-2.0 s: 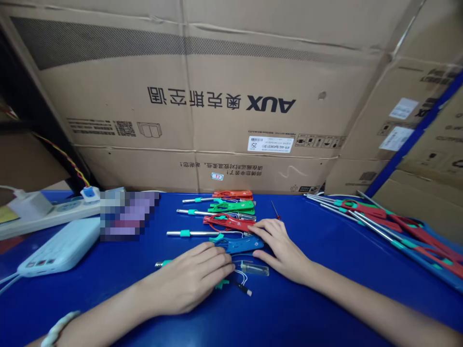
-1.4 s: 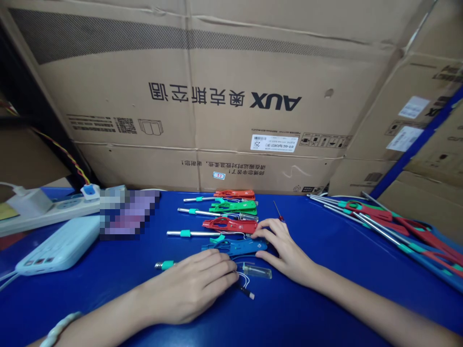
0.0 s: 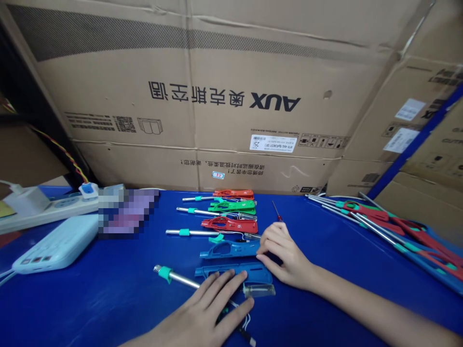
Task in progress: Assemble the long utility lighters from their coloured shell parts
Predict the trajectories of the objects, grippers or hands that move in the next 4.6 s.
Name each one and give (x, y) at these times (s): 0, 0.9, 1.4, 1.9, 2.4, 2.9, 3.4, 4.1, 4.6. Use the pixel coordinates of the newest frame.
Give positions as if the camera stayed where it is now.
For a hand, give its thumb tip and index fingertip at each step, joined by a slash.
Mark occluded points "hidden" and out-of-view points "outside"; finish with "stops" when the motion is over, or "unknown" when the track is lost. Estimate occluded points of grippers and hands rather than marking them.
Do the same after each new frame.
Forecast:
metal nozzle tube with wired igniter: (181, 280) (174, 289) (205, 300) stops
clear gas tank: (260, 289) (260, 289) (260, 289) (261, 287) (264, 287) (277, 284) (279, 281) (261, 270) (260, 264)
left hand: outside/(257, 303) outside/(259, 296) (233, 317)/(252, 273) (231, 300)/(243, 300) (232, 296)/(229, 301) (257, 246)/(256, 247) (258, 241)/(256, 245) (241, 248)/(242, 251) (247, 258)/(242, 258)
right hand: (261, 254)/(261, 259) (259, 248)/(256, 252) (262, 263)/(259, 269) (258, 293)/(263, 288) (260, 294)/(269, 289) (273, 290)/(282, 287) (273, 285)/(285, 284) (257, 273)/(256, 270) (256, 268)/(255, 263)

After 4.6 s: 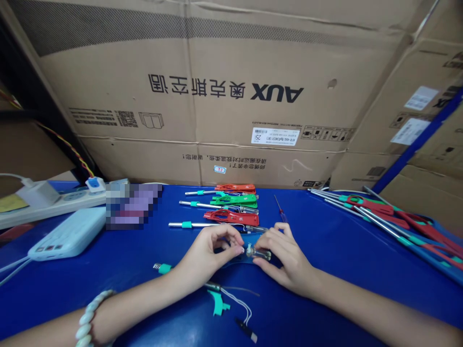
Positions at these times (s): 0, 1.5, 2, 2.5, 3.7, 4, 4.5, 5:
metal nozzle tube with wired igniter: (208, 285) (208, 285) (208, 285) (208, 285) (167, 270) stops
clear gas tank: (260, 254) (258, 257) (258, 260) (262, 255) (260, 265) (260, 267) stops
left hand: (247, 248)/(243, 248) (243, 249)/(245, 255) (243, 252)/(241, 264) (245, 249)/(245, 243) (238, 258)/(243, 266) (241, 261)/(243, 271) (240, 261)/(242, 274) (238, 266)/(235, 280)
right hand: (257, 258)/(256, 253) (255, 261)/(251, 257) (256, 265)/(252, 262) (258, 258)/(257, 254) (257, 269)/(253, 263) (257, 270)/(253, 265) stops

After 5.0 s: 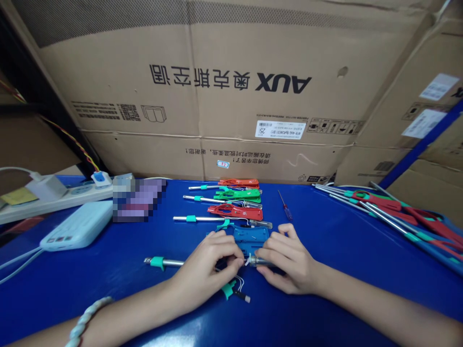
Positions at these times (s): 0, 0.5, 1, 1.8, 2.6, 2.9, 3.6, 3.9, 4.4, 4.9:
metal nozzle tube with wired igniter: (174, 263) (174, 263) (175, 263) (175, 264) (176, 263) (176, 263) (174, 262) (207, 265) (216, 275) (216, 269)
clear gas tank: (262, 261) (258, 263) (256, 263) (257, 269) (259, 265) (258, 265) (258, 262) (259, 255) stops
left hand: (243, 258)/(240, 272) (241, 260)/(239, 274) (241, 260)/(239, 274) (238, 268)/(239, 281) (242, 261)/(237, 277) (241, 261)/(238, 278) (241, 257)/(242, 271) (234, 274)/(234, 268) (224, 297)/(225, 289) (222, 291)/(224, 281)
right hand: (261, 265)/(256, 257) (261, 268)/(255, 261) (260, 268)/(254, 260) (260, 275)/(253, 268) (261, 269)/(256, 264) (260, 270)/(254, 264) (260, 267)/(254, 260) (260, 257)/(256, 253) stops

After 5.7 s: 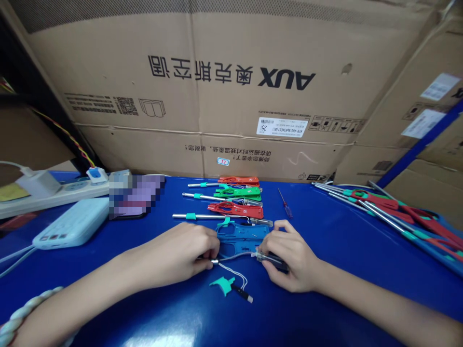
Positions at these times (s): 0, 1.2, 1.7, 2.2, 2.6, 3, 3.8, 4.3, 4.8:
blue lighter shell half: (242, 248) (242, 257) stops
metal nozzle tube with wired igniter: (214, 261) (213, 257) (215, 257) (215, 255) (216, 254) (216, 255) (160, 257) stops
clear gas tank: (269, 259) (266, 245) (263, 251) (259, 254) (260, 255) (258, 253) (256, 255) (259, 253) (261, 252)
left hand: (208, 263)/(211, 266) (211, 258)/(212, 264) (212, 257)/(213, 262) (216, 257)/(211, 258) (216, 258)/(212, 256) (216, 259)/(212, 258) (231, 248)/(233, 259) (230, 248)/(234, 258) (227, 252)/(236, 259)
right hand: (266, 260)/(264, 262) (264, 245)/(261, 243) (262, 253)/(263, 253) (262, 255)/(264, 257) (262, 257)/(266, 259) (262, 255)/(261, 255) (263, 253)/(254, 252) (261, 255)/(248, 257) (261, 256)/(245, 253)

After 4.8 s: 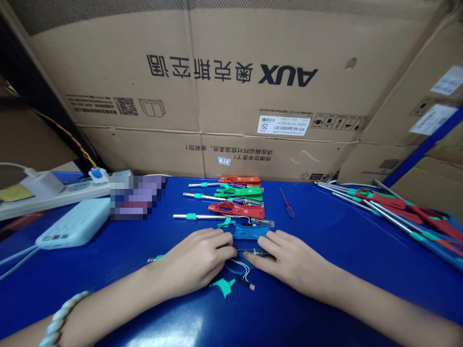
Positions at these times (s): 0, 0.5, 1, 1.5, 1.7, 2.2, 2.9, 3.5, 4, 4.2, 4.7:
metal nozzle tube with wired igniter: (159, 258) (155, 259) (157, 258) (153, 259) (153, 259) (155, 259) (166, 258) (215, 253) stops
left hand: (227, 254)/(236, 260) (222, 253)/(236, 258) (222, 252)/(234, 262) (223, 253)/(235, 261) (223, 252)/(236, 259) (224, 254)/(234, 259) (224, 259)/(240, 258) (219, 239)/(232, 245) (216, 249)/(217, 259) (218, 248)/(217, 258) (221, 248)/(217, 259)
right hand: (261, 258)/(246, 254) (262, 258)/(247, 256) (260, 258)/(250, 258) (262, 259)/(248, 256) (262, 258)/(248, 255) (261, 259)/(248, 255) (260, 259)/(248, 255) (266, 253)/(246, 253) (262, 255)/(258, 257) (266, 258)/(256, 259) (250, 294)/(254, 284)

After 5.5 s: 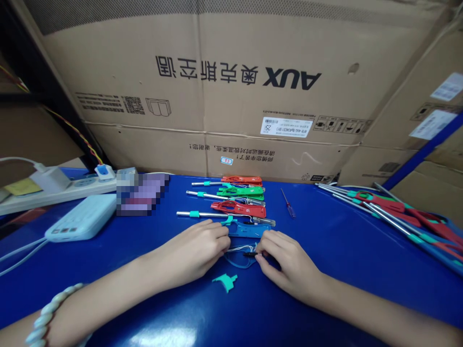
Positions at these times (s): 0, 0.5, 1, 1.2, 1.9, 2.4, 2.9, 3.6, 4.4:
metal nozzle tube with wired igniter: (229, 251) (228, 250) (242, 246) (241, 246) (165, 257) stops
green plastic trigger: (226, 281) (226, 281) (228, 282) (230, 275) (242, 252) (245, 252) stops
left hand: (225, 248)/(220, 259) (224, 249)/(222, 259) (229, 298)/(234, 278) (228, 274)/(231, 278) (241, 250)/(242, 252) (241, 248)/(242, 252) (243, 247)/(244, 250) (240, 245)/(249, 248) (239, 245)/(245, 250)

